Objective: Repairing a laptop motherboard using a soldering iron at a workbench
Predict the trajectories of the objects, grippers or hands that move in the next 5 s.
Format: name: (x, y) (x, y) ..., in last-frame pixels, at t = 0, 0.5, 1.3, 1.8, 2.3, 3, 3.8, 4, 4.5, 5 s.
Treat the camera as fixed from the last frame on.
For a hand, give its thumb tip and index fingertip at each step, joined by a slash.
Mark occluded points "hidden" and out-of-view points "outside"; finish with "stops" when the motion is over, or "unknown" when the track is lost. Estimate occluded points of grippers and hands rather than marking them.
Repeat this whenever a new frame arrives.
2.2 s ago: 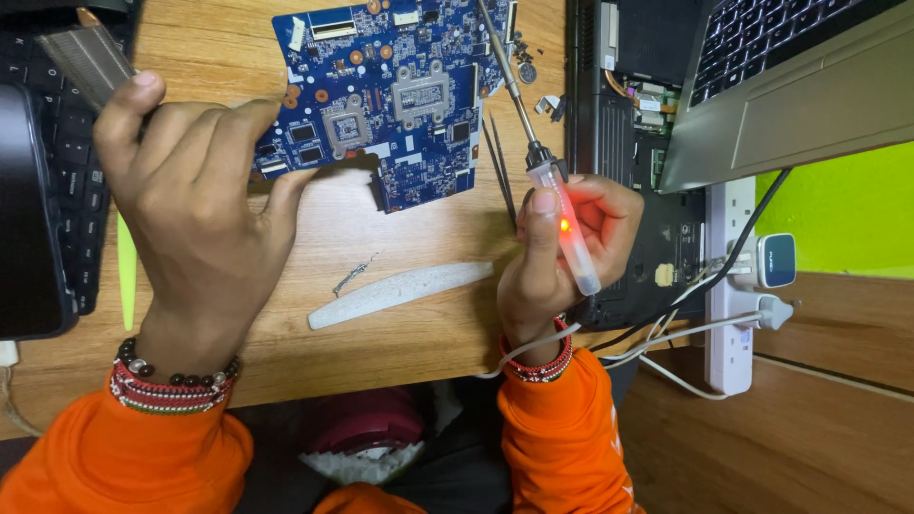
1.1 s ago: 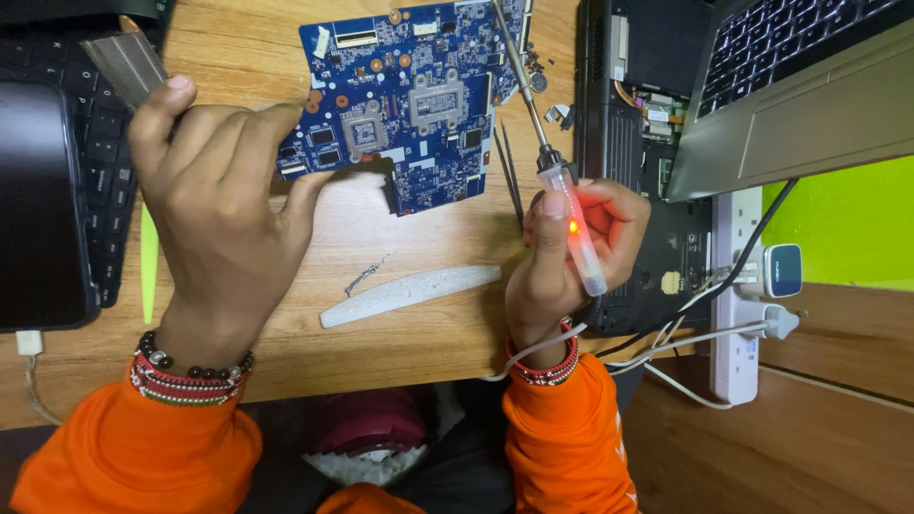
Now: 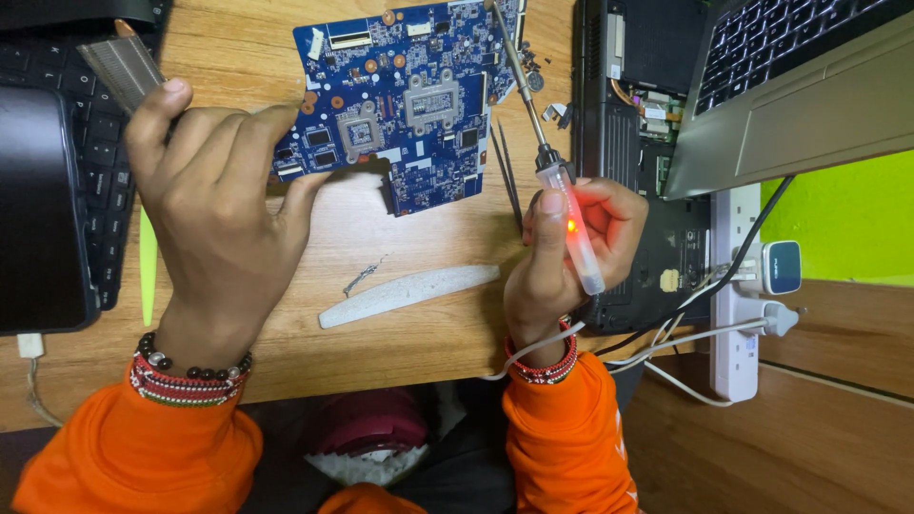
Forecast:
blue laptop motherboard: (404, 106) (405, 106) (404, 108) (403, 107) (403, 107) (404, 106) (404, 105) (402, 99) (329, 12) (369, 24)
soldering iron with translucent handle: (550, 167) (547, 166) (550, 168) (548, 170) (551, 169) (551, 165) (574, 173) (610, 184) (617, 186) (602, 167)
left hand: (330, 155)/(295, 120) (330, 155)/(296, 117) (330, 154)/(292, 119) (331, 150)/(293, 117) (333, 145)/(293, 120) (330, 149)/(293, 116) (334, 150)/(291, 112) (330, 155)/(285, 114) (299, 146)/(205, 127) (336, 159)/(222, 97)
right hand: (558, 193)/(576, 195) (554, 192)/(573, 191) (557, 194)/(576, 194) (552, 194)/(571, 196) (557, 195)/(575, 195) (557, 192)/(573, 194) (575, 201)/(596, 203) (602, 220)/(628, 217) (607, 215)/(633, 214) (591, 194)/(615, 195)

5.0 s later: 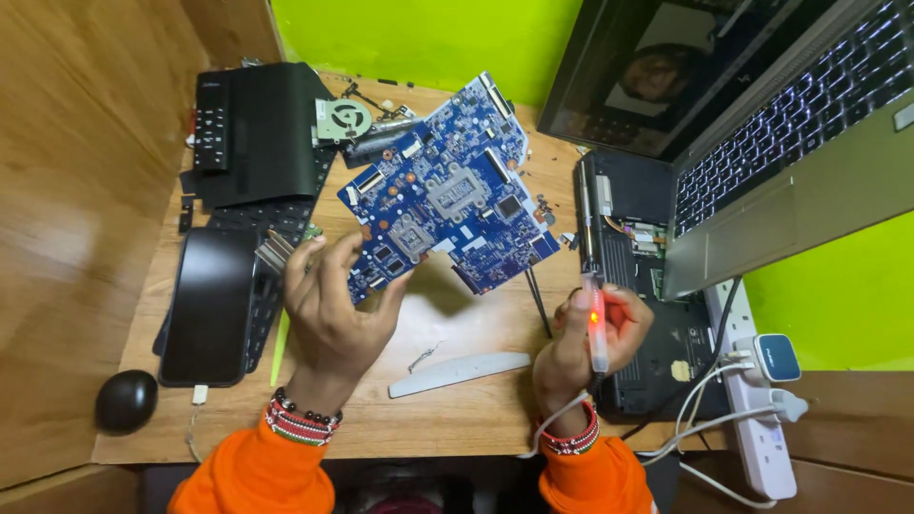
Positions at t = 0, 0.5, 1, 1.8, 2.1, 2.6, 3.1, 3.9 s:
blue laptop motherboard: (441, 200) (324, 223) (334, 188) (441, 209) (446, 217) stops
soldering iron with translucent handle: (591, 276) (590, 273) (584, 265) (603, 281) (560, 284) (553, 286) stops
left hand: (417, 271)/(359, 238) (372, 290)/(392, 258) (354, 288)/(420, 256) (410, 278)/(372, 252) stops
right hand: (585, 294)/(605, 295) (591, 292)/(607, 294) (596, 279)/(602, 281) (609, 297)/(620, 294) (569, 299)/(582, 297) (567, 302)/(572, 304) stops

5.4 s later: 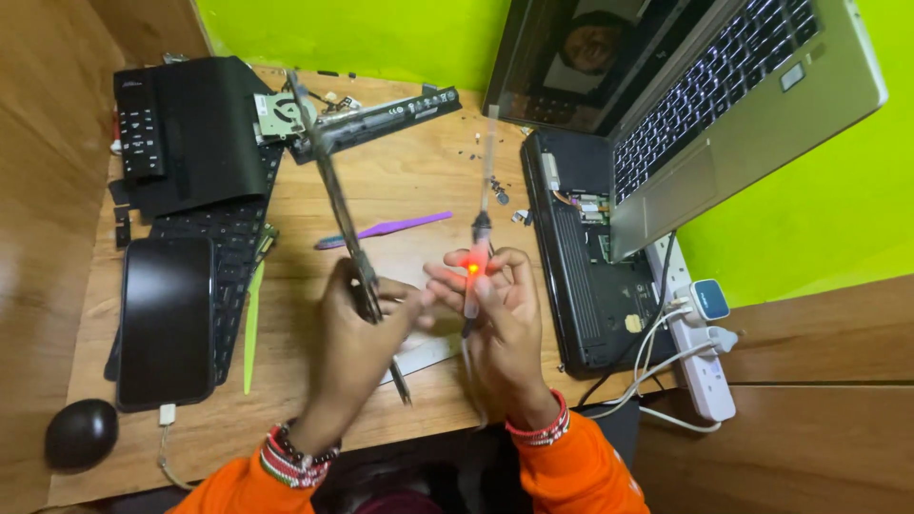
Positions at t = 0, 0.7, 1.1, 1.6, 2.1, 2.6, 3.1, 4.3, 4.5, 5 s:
blue laptop motherboard: (343, 221) (353, 247) (330, 230) (357, 219) (342, 216) (342, 214) (334, 215) (315, 219) stops
soldering iron with translucent handle: (481, 237) (484, 238) (429, 217) (433, 213) (425, 210) stops
left hand: (429, 295)/(381, 287) (457, 317)/(415, 333) (421, 292)/(385, 289) (403, 298)/(377, 290) (392, 296)/(374, 295) (403, 289)/(373, 295) (412, 285)/(370, 291) (413, 283)/(380, 287) stops
right hand: (478, 279)/(494, 265) (479, 279)/(481, 262) (543, 206)/(547, 188) (558, 165)/(584, 145) (569, 156)/(603, 135) (567, 155)/(606, 140) (567, 157)/(605, 141) (574, 166)/(606, 132) (567, 168)/(604, 135) (575, 165)/(607, 137)

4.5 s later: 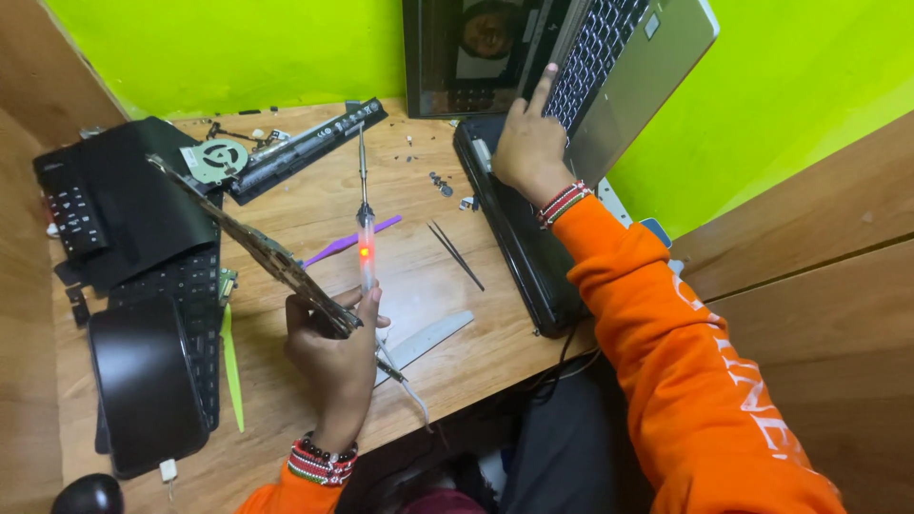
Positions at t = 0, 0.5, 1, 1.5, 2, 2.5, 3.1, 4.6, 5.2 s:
blue laptop motherboard: (266, 254) (265, 253) (264, 252) (265, 253) (262, 254) (252, 263) (287, 237) (319, 198) (332, 196)
soldering iron with translucent handle: (366, 221) (364, 222) (364, 221) (363, 221) (363, 223) (374, 219) (423, 219) (454, 214) (465, 215)
left hand: (375, 290)/(343, 302) (375, 290)/(343, 303) (375, 290)/(340, 304) (375, 291)/(342, 303) (376, 290)/(342, 301) (378, 291)/(338, 308) (369, 293)/(326, 298) (374, 299)/(351, 275) (387, 310)/(369, 275)
right hand: (499, 152)/(526, 113) (506, 147)/(528, 115) (507, 150)/(531, 120) (509, 149)/(531, 121) (510, 153)/(527, 125) (433, 262)/(405, 229) (417, 256)/(412, 256) (427, 258)/(435, 244) (445, 246)/(447, 238)

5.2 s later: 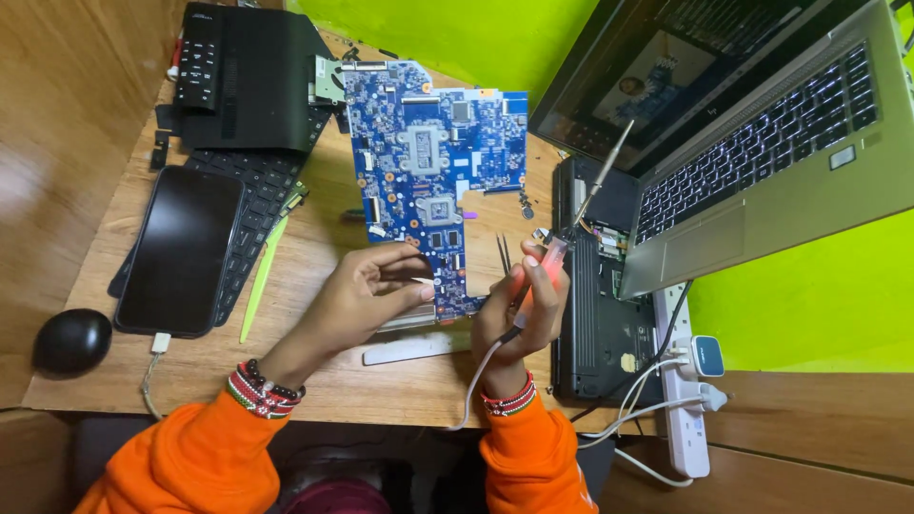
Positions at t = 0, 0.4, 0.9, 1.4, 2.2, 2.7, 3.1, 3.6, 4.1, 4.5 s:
blue laptop motherboard: (431, 164) (399, 181) (381, 173) (381, 165) (372, 167) (367, 166) (368, 168) (368, 168) (371, 167) (406, 182)
soldering iron with translucent handle: (558, 244) (544, 237) (545, 239) (511, 252) (490, 270) (479, 272) (478, 272) (478, 272) (499, 270) (486, 254)
left hand: (428, 295)/(426, 254) (445, 288)/(435, 262) (446, 270)/(435, 264) (447, 250)/(423, 247) (413, 256)/(396, 251) (414, 249)/(402, 251) (417, 250)/(405, 251) (414, 254)/(401, 249) (408, 257)/(397, 246) (404, 277)/(387, 258)
right hand: (522, 264)/(530, 258) (506, 263)/(514, 253) (540, 282)/(554, 258) (516, 271)/(531, 267) (515, 282)/(518, 279) (491, 289)/(497, 286) (487, 290)/(493, 287) (489, 289)/(494, 286) (509, 288)/(514, 284) (488, 282)/(508, 270)

